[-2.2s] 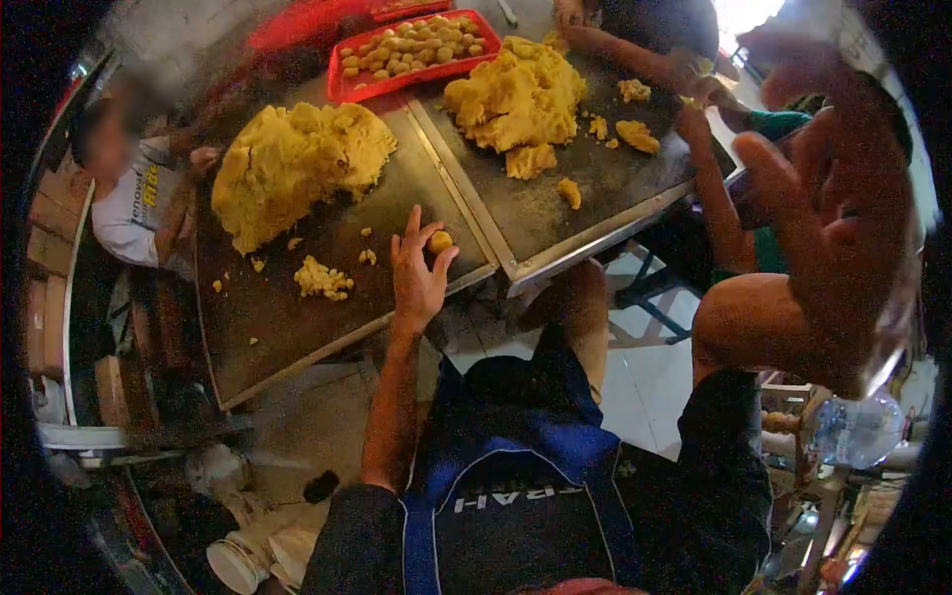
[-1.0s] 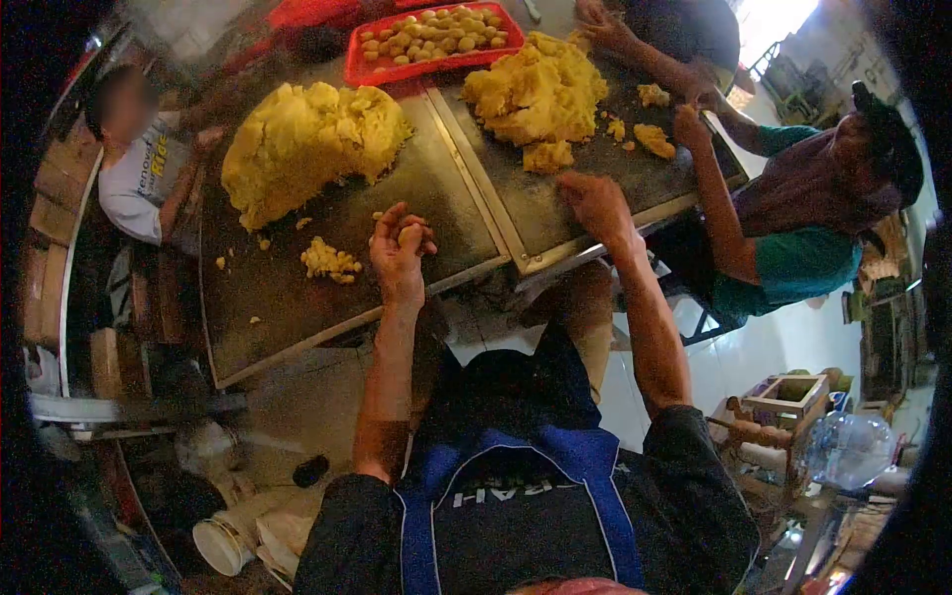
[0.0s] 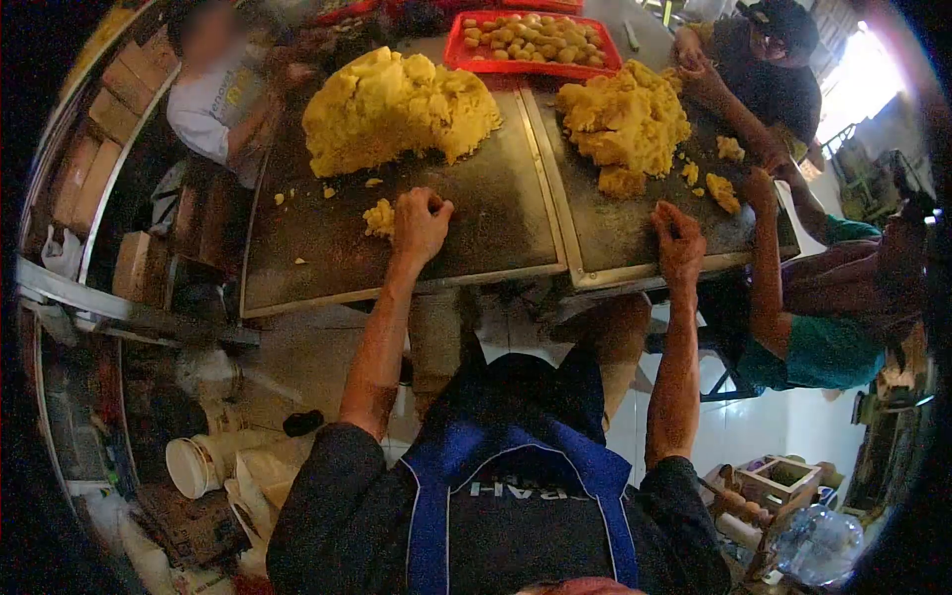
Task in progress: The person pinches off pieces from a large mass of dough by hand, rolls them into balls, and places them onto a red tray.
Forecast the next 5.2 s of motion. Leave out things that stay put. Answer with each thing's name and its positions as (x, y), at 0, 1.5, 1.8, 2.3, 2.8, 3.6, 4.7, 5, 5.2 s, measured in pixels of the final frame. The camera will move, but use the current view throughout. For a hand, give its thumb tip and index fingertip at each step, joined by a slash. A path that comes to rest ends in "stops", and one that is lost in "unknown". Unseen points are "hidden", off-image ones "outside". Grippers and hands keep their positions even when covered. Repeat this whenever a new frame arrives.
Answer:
small yellow dough ball: (659, 220) (677, 211) (533, 232) (505, 244) (509, 234) hidden hidden (515, 196) (511, 195)
left hand: (444, 202)/(435, 203) (537, 191)/(533, 179) (506, 234)/(503, 223) (489, 229)/(481, 205) (535, 232)/(524, 226) (539, 202)/(527, 202) (529, 208)/(529, 202) (526, 195)/(530, 193) (538, 212)/(530, 209)
right hand: (657, 217)/(665, 204) (675, 215)/(686, 199) (547, 248)/(550, 229) (519, 250)/(525, 241) (536, 230)/(537, 198) (541, 212)/(533, 164) (523, 228)/(516, 198) (527, 222)/(518, 193) (527, 228)/(524, 192)

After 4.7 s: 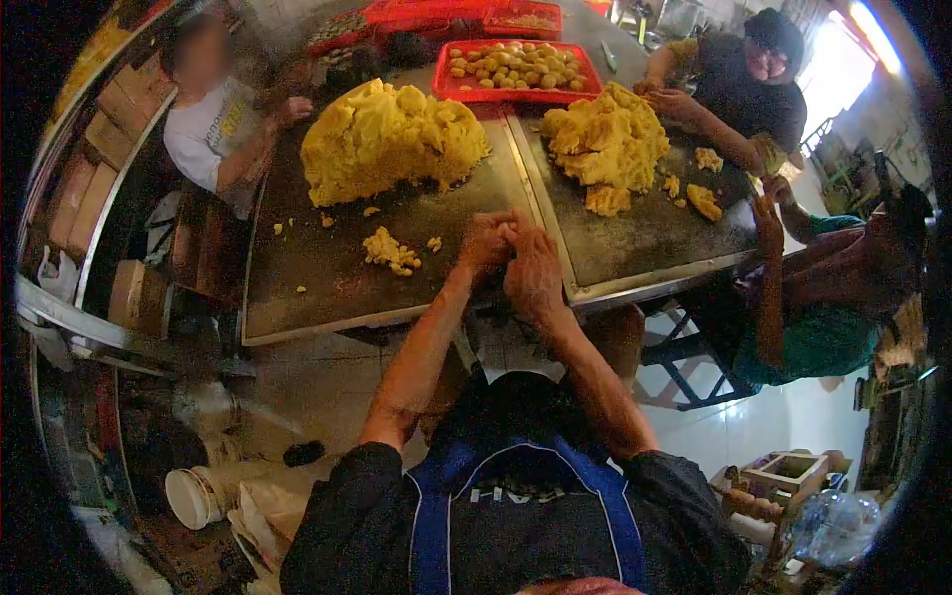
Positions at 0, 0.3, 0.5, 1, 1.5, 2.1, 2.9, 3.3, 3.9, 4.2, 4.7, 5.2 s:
small yellow dough ball: hidden (508, 219) (504, 218) (494, 215) (463, 227) (483, 235) (508, 245) (520, 253) (513, 197) hidden hidden hidden
left hand: (522, 230)/(521, 224) (518, 218)/(521, 216) (531, 233)/(522, 231) (520, 205)/(513, 220) (493, 214)/(481, 225) (453, 222)/(465, 223) (528, 249)/(524, 230) (516, 235)/(520, 229) (526, 203)/(484, 158) (488, 110)/(469, 83) (457, 227)/(456, 209) (507, 268)/(499, 259)
right hand: (519, 248)/(511, 220) (521, 243)/(511, 216) (522, 248)/(518, 214) (599, 211)/(604, 210) (621, 228)/(627, 213) (515, 252)/(506, 239) (635, 220)/(641, 209) (641, 220)/(649, 209) (642, 222)/(649, 211) (644, 221)/(648, 211) (634, 225)/(649, 209) (634, 223)/(648, 211)

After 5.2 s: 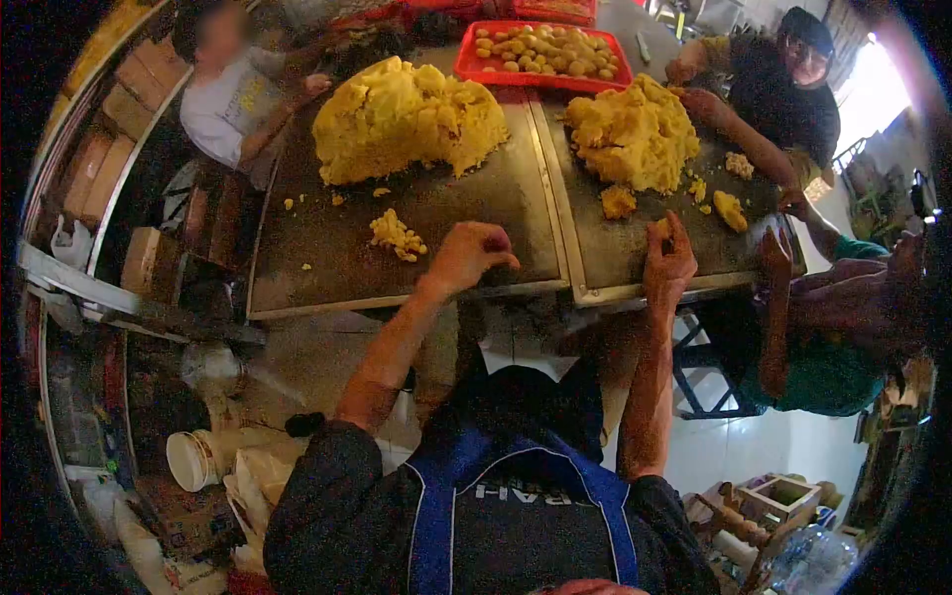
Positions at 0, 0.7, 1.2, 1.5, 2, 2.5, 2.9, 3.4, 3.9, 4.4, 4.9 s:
small yellow dough ball: (662, 228) hidden hidden hidden (503, 262) (503, 257) (517, 254) (520, 250) (534, 249) (541, 250) hidden
left hand: (514, 263)/(506, 253) (534, 223)/(538, 201) (528, 224)/(527, 208) (512, 206)/(507, 188) (494, 249)/(492, 245) (510, 247)/(517, 255) (538, 258)/(525, 253) (534, 246)/(528, 226) (551, 256)/(544, 250) (566, 258)/(544, 245) (549, 243)/(544, 231)
right hand: (653, 227)/(669, 216) (629, 236)/(631, 221) (637, 244)/(636, 232) (660, 245)/(663, 229) (507, 280)/(506, 258) (504, 270)/(519, 236) (550, 263)/(540, 221) (532, 264)/(528, 239) (552, 269)/(539, 238) (588, 242)/(610, 209) (542, 263)/(544, 216)

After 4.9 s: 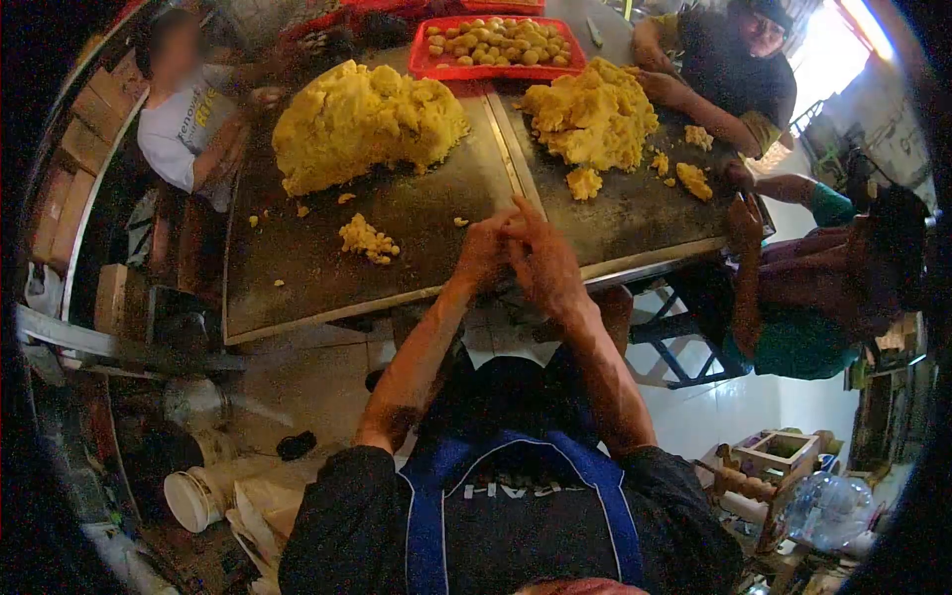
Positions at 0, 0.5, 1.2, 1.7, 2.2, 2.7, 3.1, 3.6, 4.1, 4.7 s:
small yellow dough ball: hidden hidden hidden (468, 195) (455, 227) (419, 233) (471, 238) (534, 245) (541, 251) (508, 233)
left hand: (521, 229)/(515, 219) (528, 224)/(528, 206) (529, 223)/(521, 222) (498, 185)/(483, 201) (471, 212)/(464, 230) (438, 209)/(437, 215) (464, 215)/(473, 235) (530, 231)/(518, 217) (547, 260)/(547, 240) (510, 232)/(506, 228)
right hand: (517, 249)/(515, 202) (527, 242)/(523, 214) (532, 249)/(529, 206) (575, 208)/(576, 192) (591, 222)/(593, 197) (493, 252)/(482, 234) (576, 205)/(574, 187) (606, 199)/(608, 191) stops

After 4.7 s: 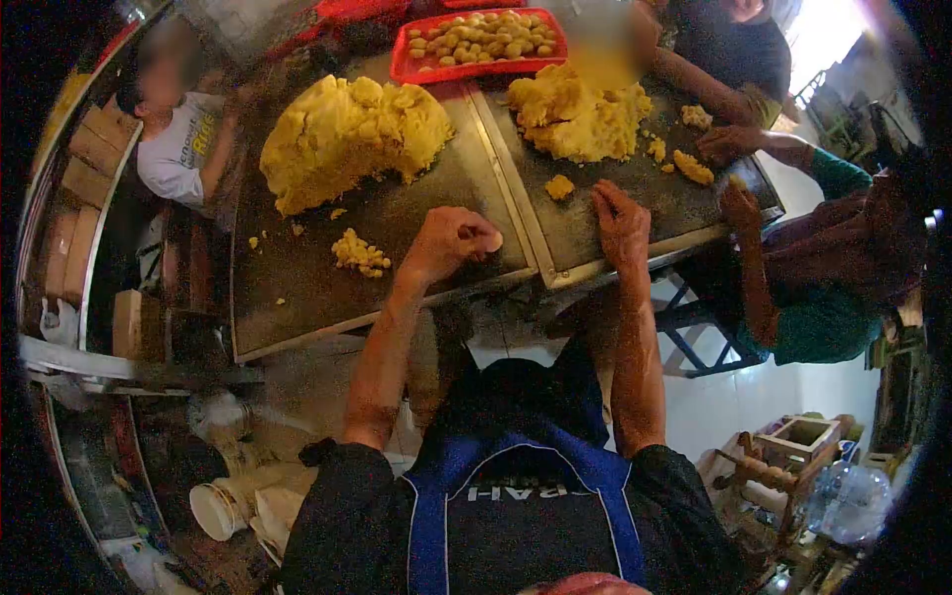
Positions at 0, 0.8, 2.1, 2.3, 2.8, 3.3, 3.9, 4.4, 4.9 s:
pale flattened dough piece: hidden hidden hidden hidden hidden (371, 255) (424, 255) (469, 255) (466, 249)
left hand: (494, 238)/(491, 234) (484, 248)/(491, 206) (442, 209)/(448, 194) (443, 240)/(446, 232) (461, 242)/(460, 234) (369, 250)/(368, 240) (482, 233)/(480, 228) (473, 191)/(462, 172) (491, 204)/(488, 183)
right hand: (596, 196)/(600, 186) (596, 209)/(595, 194) (618, 204)/(621, 184) (611, 206)/(613, 187) (609, 206)/(611, 190) (606, 206)/(608, 193) (608, 211)/(614, 193) (611, 201)/(621, 184) (611, 203)/(620, 187)

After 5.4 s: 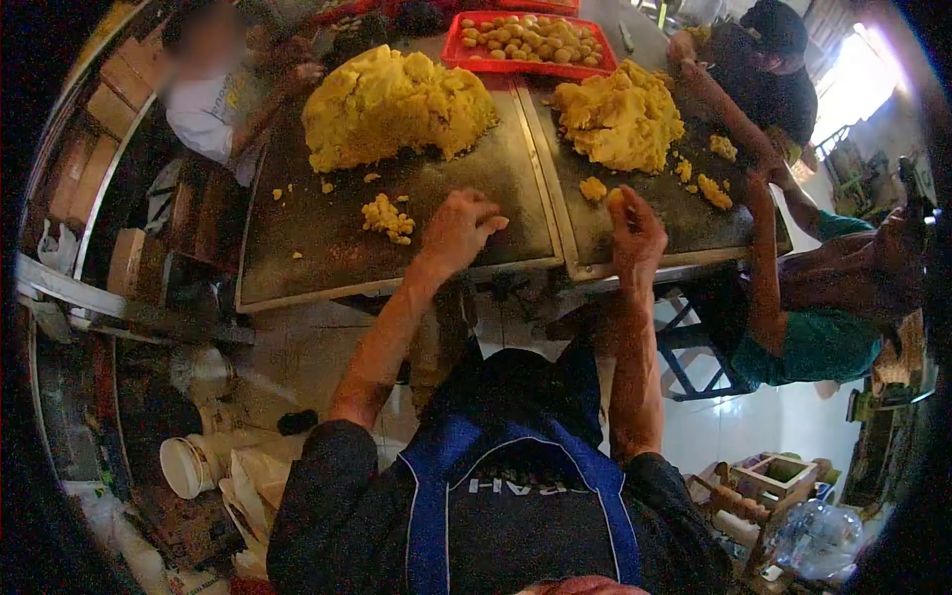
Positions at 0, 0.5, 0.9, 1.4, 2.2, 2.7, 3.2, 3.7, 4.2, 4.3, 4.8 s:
small yellow dough piece: (616, 198) (647, 197) (647, 199) (647, 198) (648, 201) (629, 199) (509, 223) (505, 227) (505, 223) stops
pale flattened dough piece: (498, 223) (515, 229) (515, 229) (510, 230) (512, 232) (514, 235) hidden hidden hidden hidden hidden
left hand: (497, 216)/(490, 215) (507, 226)/(508, 222) (522, 229)/(511, 219) (511, 228)/(501, 221) (524, 175)/(518, 165) (527, 179)/(524, 167) (500, 212)/(502, 201) (517, 230)/(523, 218) (511, 217)/(514, 213) (515, 216)/(515, 213) (525, 226)/(519, 215)
right hand: (614, 203)/(625, 188) (645, 201)/(654, 195) (645, 201)/(654, 195) (644, 200)/(652, 195) (647, 206)/(654, 196) (627, 208)/(642, 193) (512, 241)/(518, 224) (515, 240)/(514, 227) (511, 241)/(491, 201) (533, 236)/(506, 183) (516, 232)/(507, 205)

